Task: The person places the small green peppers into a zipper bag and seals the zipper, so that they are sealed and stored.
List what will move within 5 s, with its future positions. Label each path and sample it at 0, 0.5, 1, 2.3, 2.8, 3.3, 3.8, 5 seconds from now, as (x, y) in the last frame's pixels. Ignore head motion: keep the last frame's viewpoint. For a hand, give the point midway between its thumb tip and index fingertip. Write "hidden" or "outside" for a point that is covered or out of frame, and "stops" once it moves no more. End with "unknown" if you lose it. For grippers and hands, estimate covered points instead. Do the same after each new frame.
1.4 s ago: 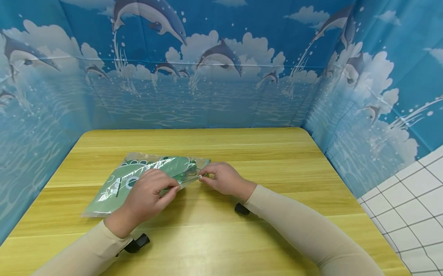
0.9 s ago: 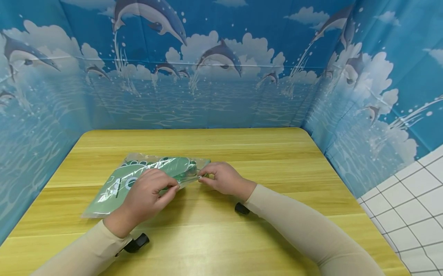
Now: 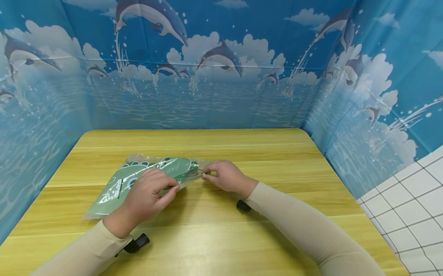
right hand: (209, 177) (210, 176) (212, 175) (214, 174) (215, 173) (217, 172) (218, 171) (223, 168)

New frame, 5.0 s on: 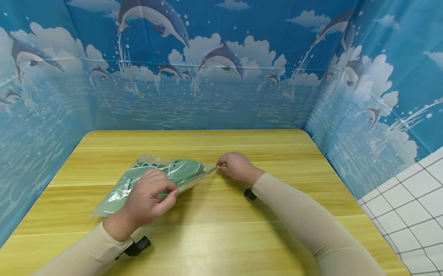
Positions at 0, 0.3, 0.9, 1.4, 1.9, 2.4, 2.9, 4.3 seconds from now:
clear zipper bag with green frog print, holding peppers: (154, 177) (155, 177) (155, 177) (154, 176) (155, 177) (156, 179) (158, 180) (161, 186)
left hand: (182, 192) (181, 193) (181, 193) (181, 192) (183, 193) (186, 194) (191, 196) (210, 209)
right hand: (224, 169) (225, 168) (224, 168) (224, 165) (224, 164) (223, 163) (224, 161) (228, 157)

